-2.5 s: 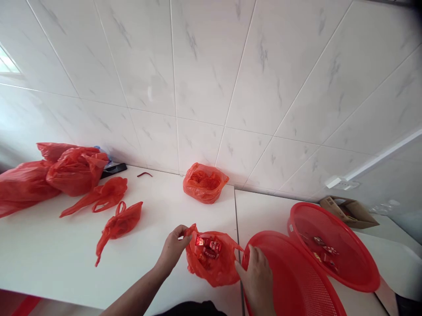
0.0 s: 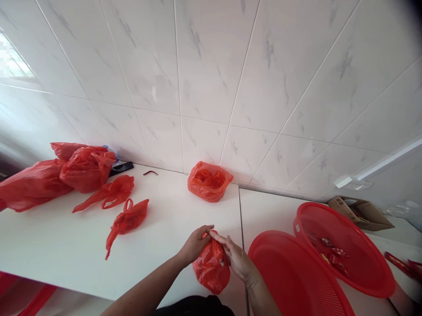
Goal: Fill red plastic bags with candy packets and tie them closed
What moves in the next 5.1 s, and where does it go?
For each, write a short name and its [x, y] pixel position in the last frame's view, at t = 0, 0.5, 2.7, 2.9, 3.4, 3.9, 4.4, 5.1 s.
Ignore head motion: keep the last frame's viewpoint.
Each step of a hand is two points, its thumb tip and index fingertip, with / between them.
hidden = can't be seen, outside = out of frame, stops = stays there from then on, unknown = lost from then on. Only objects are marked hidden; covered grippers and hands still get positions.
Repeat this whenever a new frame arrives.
red plastic bag: [212, 265] [214, 267] [134, 230] stops
red plastic bag: [114, 190] [114, 190] [114, 190] [114, 190] [127, 187] [209, 252] [216, 272] [220, 254]
left hand: [209, 236]/[211, 239] [208, 246]/[209, 246] [118, 204]/[109, 200] [109, 198]/[104, 200] [151, 185]/[152, 187] [198, 256]/[210, 244] [197, 266]/[203, 261] [198, 244]/[197, 245]

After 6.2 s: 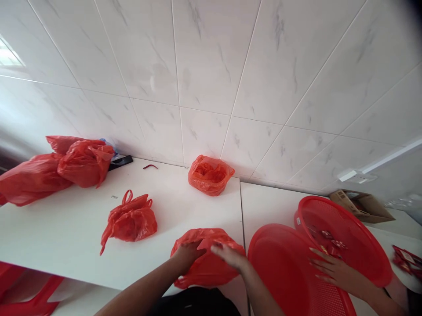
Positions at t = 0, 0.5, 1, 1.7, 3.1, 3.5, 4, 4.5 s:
red plastic bag: [207, 257] [207, 254] [207, 247] [223, 236] [223, 242] [221, 239] [218, 241] [217, 240]
round red plastic basket: [343, 241] [343, 241] [343, 241] outside [317, 292] stops
handful of red candy packets: [332, 241] [332, 241] [332, 241] [332, 241] [285, 265] [236, 244] [220, 234] [220, 234]
handful of red candy packets: [333, 251] [333, 251] [333, 251] [333, 251] [333, 251] [333, 251] [257, 263] [269, 260]
left hand: [200, 264]/[207, 250] [201, 248]/[212, 234] [188, 236]/[189, 217] [202, 229]/[200, 223] [205, 233]/[202, 232] [208, 233]/[204, 230] [209, 235]/[206, 229] [201, 231]/[198, 226]

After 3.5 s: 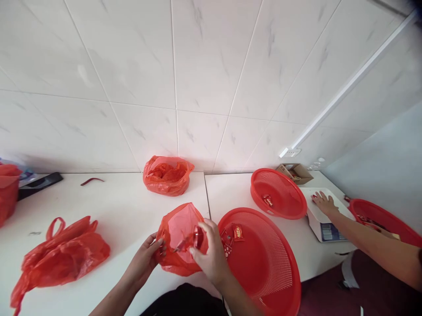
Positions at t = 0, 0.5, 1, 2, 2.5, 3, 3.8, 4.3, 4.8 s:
red plastic bag: [181, 239] [179, 242] [178, 241] [175, 240] [174, 238] [172, 264] [183, 257] stops
handful of red candy packets: [195, 239] [180, 234] [180, 234] [169, 238] [163, 241] hidden hidden hidden hidden
handful of red candy packets: [228, 241] [225, 246] [232, 240] [170, 237] [174, 239] hidden hidden hidden hidden
left hand: [166, 238]/[164, 235] [166, 240]/[165, 234] [156, 239]/[155, 234] [158, 230]/[157, 214] [134, 234]/[146, 222] [157, 244]/[164, 242] [172, 237]/[171, 241] [166, 249]/[167, 250] [146, 285]/[158, 253]
right hand: [198, 243]/[200, 225] [227, 259]/[227, 230] [231, 239]/[228, 234] [201, 216]/[203, 225] [205, 229]/[208, 234] [173, 239]/[170, 237] [180, 238]/[172, 241] [185, 231]/[181, 231] [198, 247]/[201, 222]

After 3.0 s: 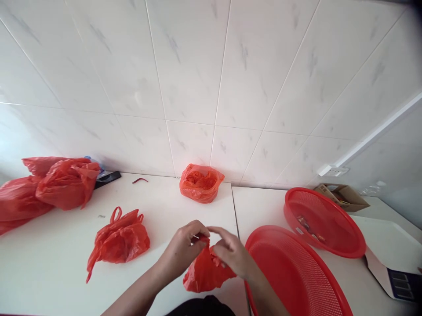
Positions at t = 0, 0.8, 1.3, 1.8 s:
red plastic bag: [206, 268] [214, 265] [215, 262] [211, 264]
left hand: [201, 242]/[207, 242] [208, 241]/[207, 244] [203, 250]/[204, 252] [182, 283]/[191, 254]
right hand: [214, 241]/[210, 239] [216, 243]/[209, 244] [220, 237]/[216, 236] [228, 257]/[231, 232]

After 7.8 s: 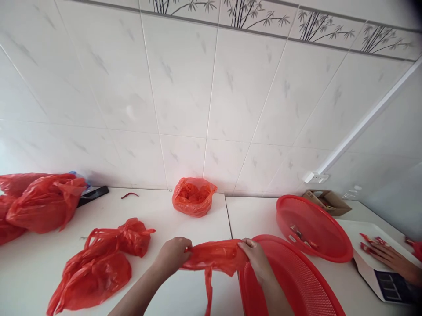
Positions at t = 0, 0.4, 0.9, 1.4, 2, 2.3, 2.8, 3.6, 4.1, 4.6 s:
red plastic bag: [214, 257] [205, 247] [217, 257] [198, 261] [201, 267] [202, 260] [206, 263] [196, 239] [197, 251] hidden
round red plastic basket: [313, 228] [313, 228] [313, 228] [313, 228] [313, 228] [313, 228] [313, 228] [313, 228] [279, 220] [244, 212]
handful of red candy packets: [301, 236] [301, 236] [301, 236] [301, 236] [301, 236] [301, 236] [301, 236] [301, 236] [273, 229] [244, 221]
left hand: [187, 254]/[191, 255] [196, 249]/[193, 255] [196, 252]/[199, 251] [171, 246]/[176, 235] [177, 277]/[185, 272] [181, 275]/[187, 274] [180, 253]/[179, 250] [175, 248]/[176, 246] [173, 257]/[173, 255] unknown
right hand: [240, 241]/[238, 247] [219, 251]/[215, 249] [214, 249]/[208, 251] unknown

